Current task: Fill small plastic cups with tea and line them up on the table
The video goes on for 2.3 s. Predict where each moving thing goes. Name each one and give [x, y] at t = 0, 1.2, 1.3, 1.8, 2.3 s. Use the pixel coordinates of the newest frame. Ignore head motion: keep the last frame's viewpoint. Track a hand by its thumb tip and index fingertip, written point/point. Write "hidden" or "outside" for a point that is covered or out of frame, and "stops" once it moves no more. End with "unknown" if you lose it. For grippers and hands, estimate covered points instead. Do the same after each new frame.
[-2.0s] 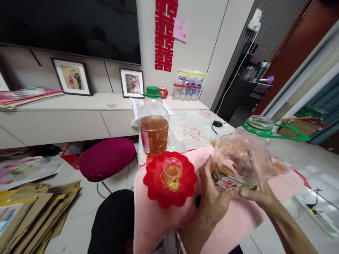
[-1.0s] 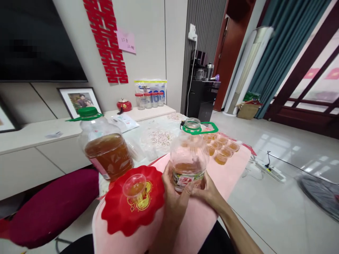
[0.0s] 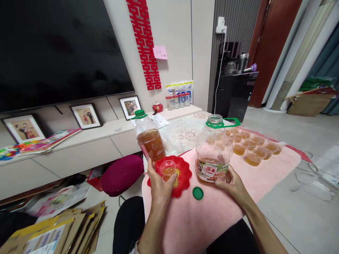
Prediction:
small clear plastic cup: [168, 170] [174, 177] [178, 179] [217, 213] [229, 219]
left hand: [174, 171]/[148, 159] [183, 181]/[158, 162] [187, 185]/[163, 164] [230, 220]/[199, 184] [243, 233]/[209, 186]
right hand: [214, 180]/[216, 158] [233, 182]/[234, 168] [234, 185]/[232, 175] [236, 207]/[238, 216] [242, 214]/[247, 219]

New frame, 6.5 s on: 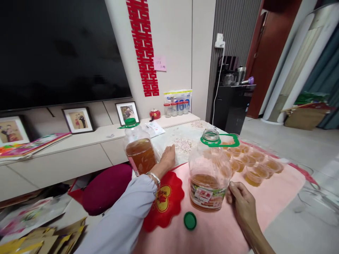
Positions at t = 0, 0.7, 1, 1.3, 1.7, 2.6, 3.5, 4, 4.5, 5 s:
open clear plastic tea jug with green handle: [209, 173] [209, 173] [209, 173] [209, 173] [209, 171] [205, 170] [204, 187] [200, 195] [197, 193] [197, 191]
small clear plastic cup: hidden [167, 170] [161, 182] [160, 182] [159, 185] stops
left hand: [179, 156]/[176, 148] [164, 168]/[170, 166] [161, 189]/[163, 193] [161, 191]/[166, 184] [205, 195]/[184, 166] [208, 195]/[194, 166] [212, 219]/[206, 179] [211, 220]/[198, 176] [210, 229]/[214, 184] [215, 232]/[216, 188]
right hand: [229, 181]/[229, 193] [228, 181]/[229, 191] [228, 181]/[229, 192] [228, 181]/[229, 191] [228, 181]/[228, 191] [208, 199]/[211, 161] [219, 216]/[223, 163] [230, 218]/[221, 170] [230, 214]/[219, 168] [228, 209]/[215, 167]

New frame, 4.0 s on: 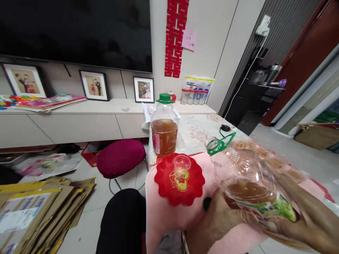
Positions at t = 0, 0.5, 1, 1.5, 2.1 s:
open clear plastic tea jug with green handle: [251, 187] [244, 184] [240, 182] [235, 179] [233, 178]
left hand: [269, 213]/[234, 167] [270, 221]/[254, 179] [264, 223]/[250, 183] [262, 220]/[248, 182] [261, 220]/[250, 183]
right hand: [263, 213]/[259, 168] [261, 210]/[259, 165] [259, 205]/[255, 164] [259, 202]/[251, 161] [259, 200]/[248, 161]

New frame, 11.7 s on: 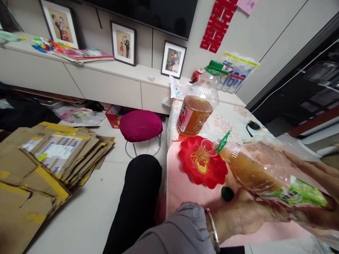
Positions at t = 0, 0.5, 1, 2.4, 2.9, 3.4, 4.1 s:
open clear plastic tea jug with green handle: [268, 174] [268, 174] [267, 174] [291, 165] [314, 147] [289, 137] [266, 136]
left hand: [306, 226]/[287, 182] [307, 225]/[287, 184] [303, 224]/[287, 188] [288, 197]/[266, 168] [257, 172]/[245, 157] [241, 176]/[236, 156] [239, 176]/[253, 164]

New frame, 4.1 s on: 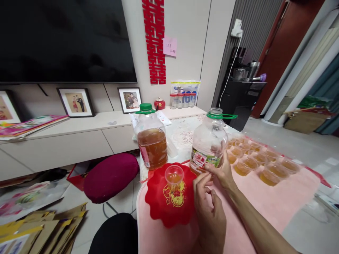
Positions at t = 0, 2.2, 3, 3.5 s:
open clear plastic tea jug with green handle: [209, 145] [215, 150] stops
small clear plastic cup: [174, 178] [172, 175] [212, 227] [227, 235]
left hand: [208, 192]/[210, 176] [180, 178]/[161, 160] [226, 237]/[188, 187] [240, 249]/[201, 195]
right hand: [205, 163]/[221, 141] [219, 172]/[216, 172] [227, 212]/[223, 222] [233, 217]/[242, 233]

